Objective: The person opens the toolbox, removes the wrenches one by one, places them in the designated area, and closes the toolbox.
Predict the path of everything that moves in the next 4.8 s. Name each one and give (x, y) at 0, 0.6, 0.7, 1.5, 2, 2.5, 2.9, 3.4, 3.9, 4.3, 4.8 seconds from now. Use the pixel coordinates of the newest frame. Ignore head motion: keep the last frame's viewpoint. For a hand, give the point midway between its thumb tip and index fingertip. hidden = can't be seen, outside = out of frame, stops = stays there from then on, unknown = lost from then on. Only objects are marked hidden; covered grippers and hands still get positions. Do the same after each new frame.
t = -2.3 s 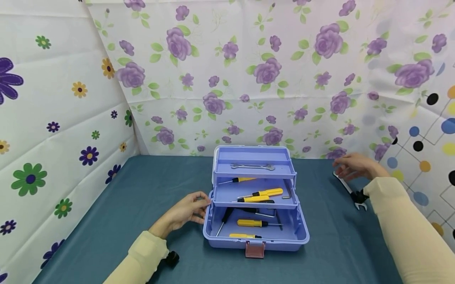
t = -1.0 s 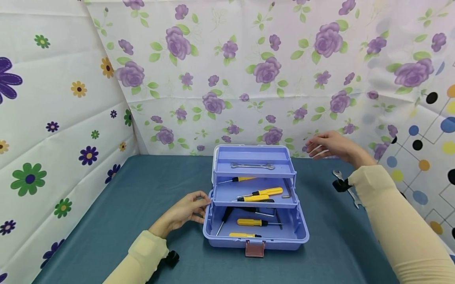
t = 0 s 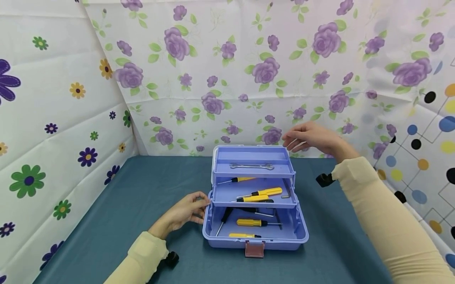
right hand: (281, 136) (268, 139) (266, 140) (246, 152) (241, 155) (238, 158) (237, 161) (234, 165) stops

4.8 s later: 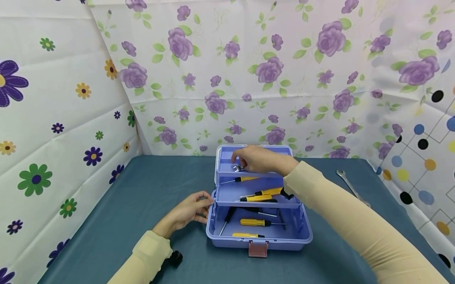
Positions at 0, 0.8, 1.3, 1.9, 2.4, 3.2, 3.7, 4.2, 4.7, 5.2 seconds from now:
small silver wrench: (255, 169) (255, 168) (255, 162) (256, 157) (260, 152) (271, 143) (279, 138) (286, 137) (299, 135) (314, 138)
right hand: (236, 164) (238, 165) (238, 158) (239, 150) (246, 141) (262, 129) (272, 123) (278, 122) (290, 120) (306, 122)

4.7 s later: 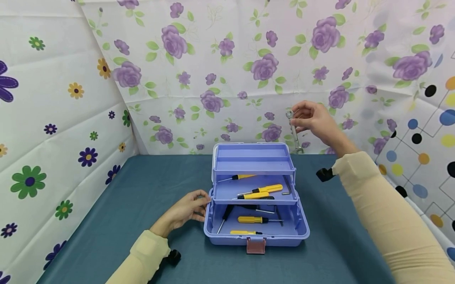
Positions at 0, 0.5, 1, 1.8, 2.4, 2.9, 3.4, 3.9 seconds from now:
small silver wrench: (294, 133) (310, 135) (320, 143) (327, 160) (332, 172) (333, 175) (333, 180) (332, 183)
right hand: (286, 117) (302, 119) (311, 126) (316, 143) (320, 155) (321, 158) (321, 165) (320, 170)

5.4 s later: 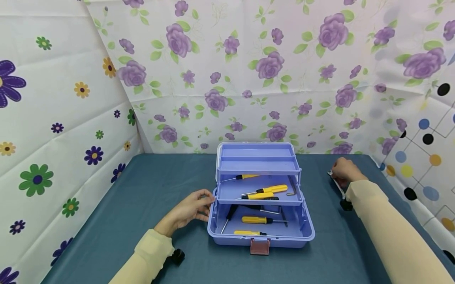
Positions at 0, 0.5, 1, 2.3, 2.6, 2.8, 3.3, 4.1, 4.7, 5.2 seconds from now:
left hand: (213, 198) (213, 198) (213, 198) (213, 198) (213, 198) (213, 198) (213, 197) (210, 187) (208, 165) (208, 156)
right hand: (327, 173) (327, 174) (328, 175) (312, 158) (308, 157) (307, 157) (302, 156) (299, 156) (296, 155) (295, 155)

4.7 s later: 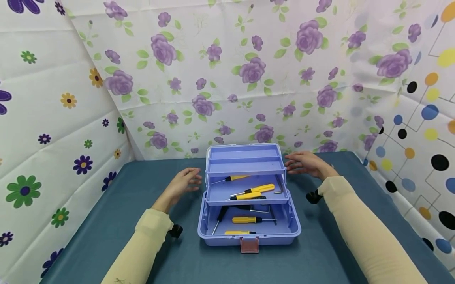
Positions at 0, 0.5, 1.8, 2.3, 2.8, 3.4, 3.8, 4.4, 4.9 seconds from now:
left hand: (197, 169) (197, 159) (205, 158) (205, 158) (206, 158) (206, 157) (206, 156) (204, 152) (204, 151)
right hand: (283, 155) (282, 155) (276, 155) (276, 154) (275, 152) (274, 151) (275, 149) (276, 146) (277, 145)

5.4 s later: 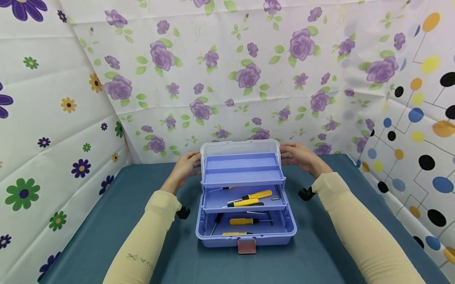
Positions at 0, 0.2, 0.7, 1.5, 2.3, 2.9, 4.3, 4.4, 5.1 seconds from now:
right hand: (273, 147) (274, 146) (275, 146) (278, 147) (280, 151) (281, 151) (279, 150) (279, 151) (281, 156)

